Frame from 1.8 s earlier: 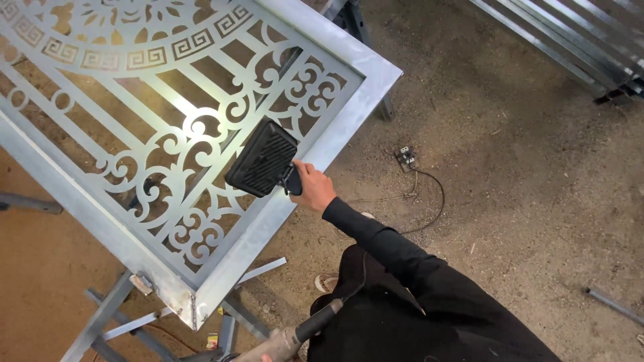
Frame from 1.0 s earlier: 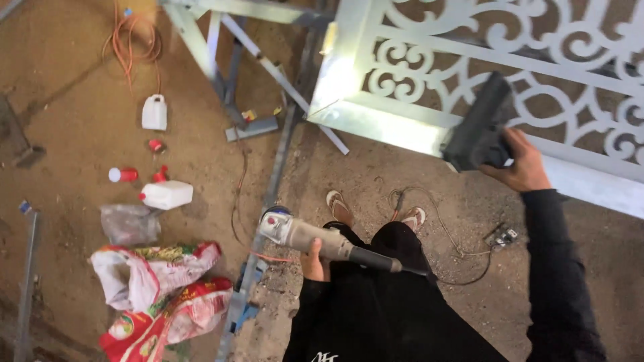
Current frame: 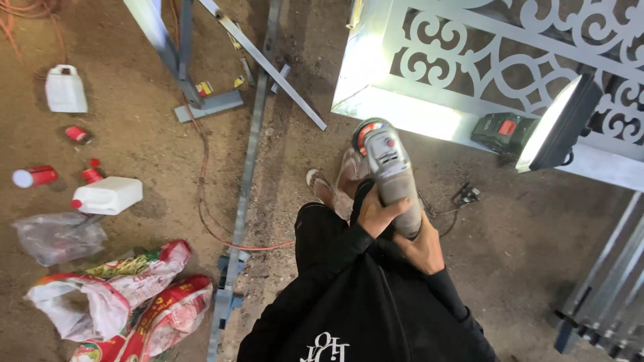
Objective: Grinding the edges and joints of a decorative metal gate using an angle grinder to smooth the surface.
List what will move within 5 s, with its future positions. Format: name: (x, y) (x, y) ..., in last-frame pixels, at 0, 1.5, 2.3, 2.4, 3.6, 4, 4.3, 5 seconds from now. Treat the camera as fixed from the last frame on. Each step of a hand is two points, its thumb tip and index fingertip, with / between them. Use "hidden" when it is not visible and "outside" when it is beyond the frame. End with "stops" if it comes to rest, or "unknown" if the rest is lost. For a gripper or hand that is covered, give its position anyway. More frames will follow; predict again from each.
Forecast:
grey corded angle grinder: (390, 173) (383, 125) (378, 123) (379, 123) (380, 123) (398, 113) (410, 115) (419, 116)
left hand: (414, 202)/(395, 179) (409, 107)/(385, 126) (401, 103)/(379, 125) (401, 104)/(380, 127) (409, 105)/(388, 125) (422, 99)/(399, 116) (431, 108)/(413, 121) (439, 108)/(417, 123)
right hand: (392, 232)/(409, 212) (412, 179)/(425, 154) (411, 175)/(422, 150) (411, 175)/(423, 149) (416, 175)/(428, 150) (426, 175)/(441, 152) (429, 175)/(445, 153) (435, 179)/(452, 156)

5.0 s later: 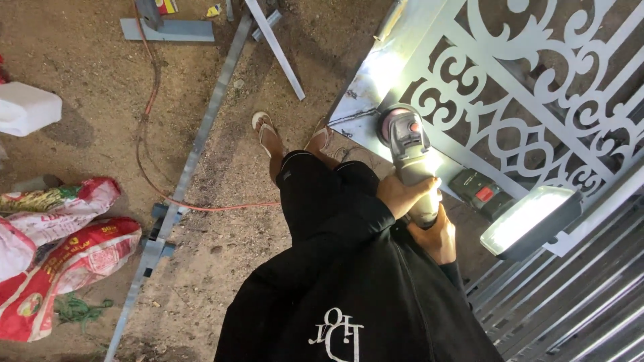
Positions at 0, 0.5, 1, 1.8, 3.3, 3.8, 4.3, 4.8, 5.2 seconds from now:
grey corded angle grinder: (413, 164) (402, 156) (397, 156) (372, 161) (376, 162) (384, 161) (382, 162) (391, 177) (383, 178)
left hand: (440, 183)/(410, 174) (435, 171)/(406, 168) (430, 171)/(405, 172) (403, 171)/(375, 166) (403, 174)/(383, 170) (409, 179)/(388, 169) (413, 179)/(392, 172) (413, 195)/(397, 190) (407, 196)/(388, 189)
right hand: (406, 224)/(428, 207) (404, 219)/(427, 199) (400, 219)/(423, 200) (387, 220)/(406, 199) (390, 220)/(410, 200) (391, 219)/(412, 201) (393, 222)/(414, 204) (403, 237)/(424, 217) (402, 236)/(416, 214)

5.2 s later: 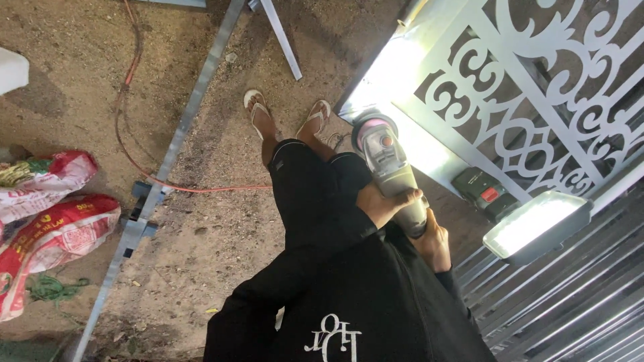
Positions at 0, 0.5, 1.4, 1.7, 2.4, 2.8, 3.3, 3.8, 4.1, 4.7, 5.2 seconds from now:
left hand: (422, 196)/(398, 185) (425, 192)/(397, 182) (423, 193)/(393, 185) (422, 193)/(397, 190) (422, 191)/(394, 186) (426, 193)/(399, 185) (431, 199)/(406, 189) (424, 190)/(396, 176) (425, 193)/(396, 178) (425, 196)/(400, 184) (418, 190)/(386, 178)

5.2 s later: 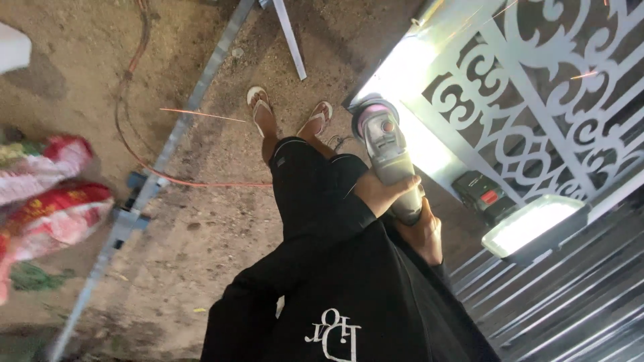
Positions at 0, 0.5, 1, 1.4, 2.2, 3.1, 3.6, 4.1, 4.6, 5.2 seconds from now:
grey corded angle grinder: (390, 160) (380, 180) (361, 178) (362, 176) (359, 167) (383, 166) (400, 144) (400, 144) (398, 141) (409, 192)
left hand: (422, 182)/(389, 172) (405, 207)/(375, 184) (373, 209)/(346, 181) (374, 208)/(349, 180) (382, 202)/(357, 176) (414, 192)/(384, 174) (433, 174)/(406, 157) (434, 174)/(406, 153) (430, 173)/(402, 153) (425, 219)/(395, 199)
right hand: (393, 224)/(415, 204) (343, 231)/(364, 224) (309, 218)/(330, 218) (310, 216)/(331, 217) (316, 216)/(342, 218) (362, 222)/(387, 215) (407, 196)/(429, 179) (413, 189)/(434, 172) (411, 187)/(434, 167) (388, 246)/(404, 230)

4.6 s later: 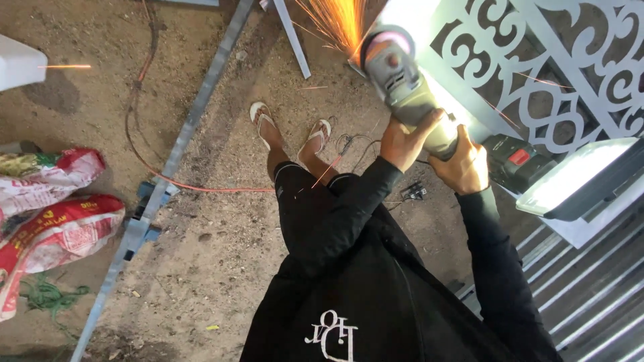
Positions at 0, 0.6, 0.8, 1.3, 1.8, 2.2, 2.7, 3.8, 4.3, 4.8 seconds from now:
grey corded angle grinder: (408, 95) (424, 152) (402, 149) (378, 143) (365, 133) (404, 123) (351, 128) (362, 105) (378, 87) (342, 120)
left hand: (447, 112)/(412, 107) (445, 172)/(408, 162) (422, 168)/(391, 155) (389, 142)/(367, 135) (398, 123)/(390, 130) (426, 110)/(398, 110) (384, 137)/(356, 128) (379, 131)/(347, 119) (373, 128)/(343, 116) (376, 123)/(346, 119)
right hand: (426, 153)/(452, 126) (404, 217)/(422, 200) (385, 214)/(402, 195) (345, 194)/(367, 196) (354, 200)/(384, 189) (374, 191)/(401, 178) (340, 179)/(357, 168) (357, 138)/(364, 141) (425, 91)/(396, 103) (321, 155)/(329, 171)

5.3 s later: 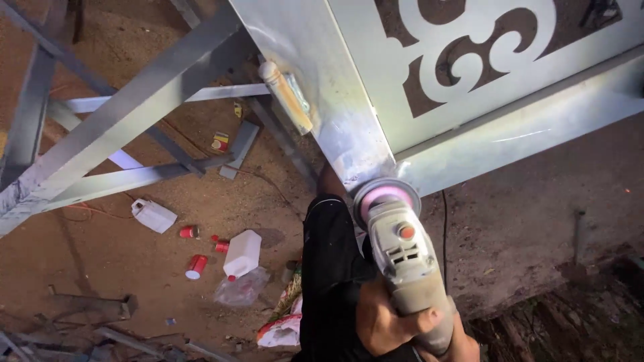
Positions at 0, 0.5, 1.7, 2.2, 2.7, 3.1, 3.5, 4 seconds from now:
grey corded angle grinder: (408, 261) (419, 238) (428, 232) (439, 230) (428, 227) (423, 224) (421, 232) (414, 232)
left hand: (437, 330)/(422, 310) (430, 297)/(431, 279) (431, 293)/(433, 270) (428, 297)/(439, 258) (426, 289)/(431, 258) (419, 288)/(425, 254) (418, 288)/(418, 260) (416, 289)/(419, 273)
right hand: (424, 322)/(439, 300) (437, 312)/(471, 278) (447, 308)/(491, 270) (447, 307)/(493, 273) (447, 302)/(493, 264) (439, 299)/(482, 262) (441, 306)/(475, 272) (445, 307)/(479, 265)

